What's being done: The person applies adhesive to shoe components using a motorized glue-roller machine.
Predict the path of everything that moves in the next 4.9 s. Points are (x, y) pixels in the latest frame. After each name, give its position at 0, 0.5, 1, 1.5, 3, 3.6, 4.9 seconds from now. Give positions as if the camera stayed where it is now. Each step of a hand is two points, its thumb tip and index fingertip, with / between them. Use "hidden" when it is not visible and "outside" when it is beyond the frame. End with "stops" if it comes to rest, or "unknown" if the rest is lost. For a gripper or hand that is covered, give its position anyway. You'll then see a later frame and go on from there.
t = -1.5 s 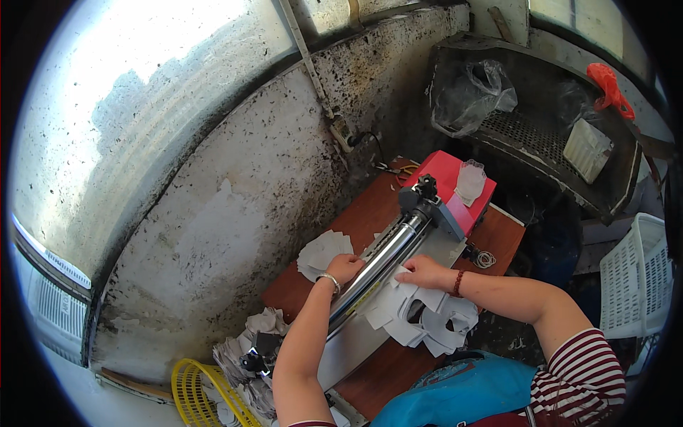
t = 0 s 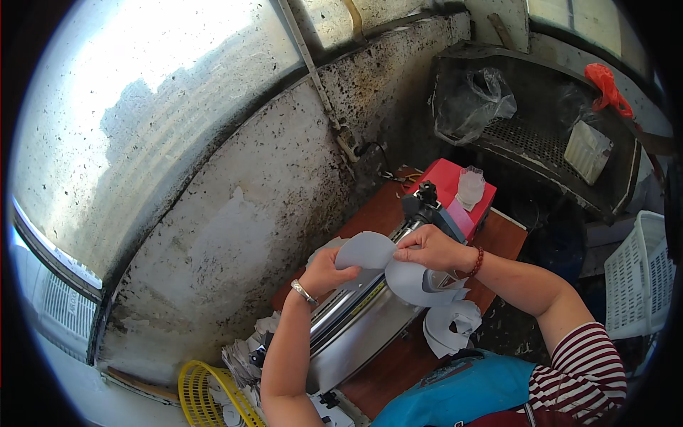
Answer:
bunch of white curved shoe pieces: (435, 299) (447, 316) (442, 314) (441, 314) (434, 317) stops
white curved shoe piece: (364, 250) (325, 237) (330, 256) (330, 256) hidden hidden hidden
white curved shoe piece: hidden (396, 315) (393, 310) (388, 298) hidden hidden hidden
white curved shoe piece: hidden hidden hidden hidden (384, 302) (355, 256) hidden
left hand: (357, 270)/(359, 262) (313, 246)/(322, 232) (360, 271)/(364, 270) (362, 270)/(366, 272) (364, 272)/(362, 273) (360, 268)/(357, 255) (342, 253)/(346, 244)
right hand: (399, 255)/(396, 256) (423, 298)/(425, 301) (416, 291)/(418, 293) (414, 280)/(418, 279) (399, 279)/(402, 285) (411, 288)/(416, 291) (409, 284)/(414, 286)

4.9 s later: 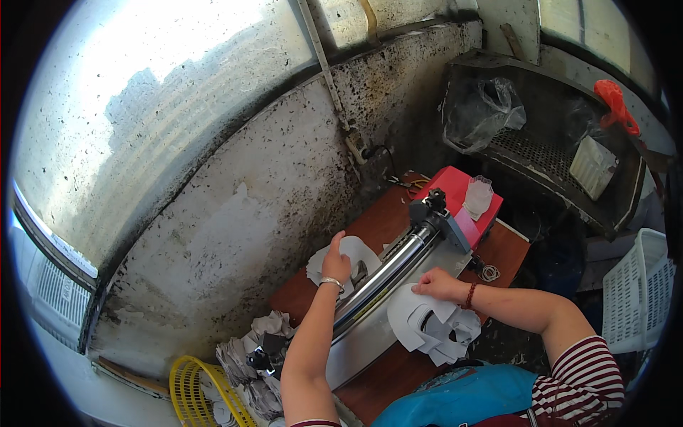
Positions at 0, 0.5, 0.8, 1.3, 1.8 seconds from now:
bunch of white curved shoe pieces: (432, 322) (436, 324) (432, 321) (434, 324) (445, 329)
white curved shoe piece: (357, 252) (338, 255) hidden hidden hidden
white curved shoe piece: hidden (395, 296) (360, 247) (354, 259) (334, 257)
left hand: (347, 256)/(351, 247) (367, 272)/(364, 272) (346, 256)/(346, 235) (358, 268)/(357, 263) (367, 273)/(365, 274)

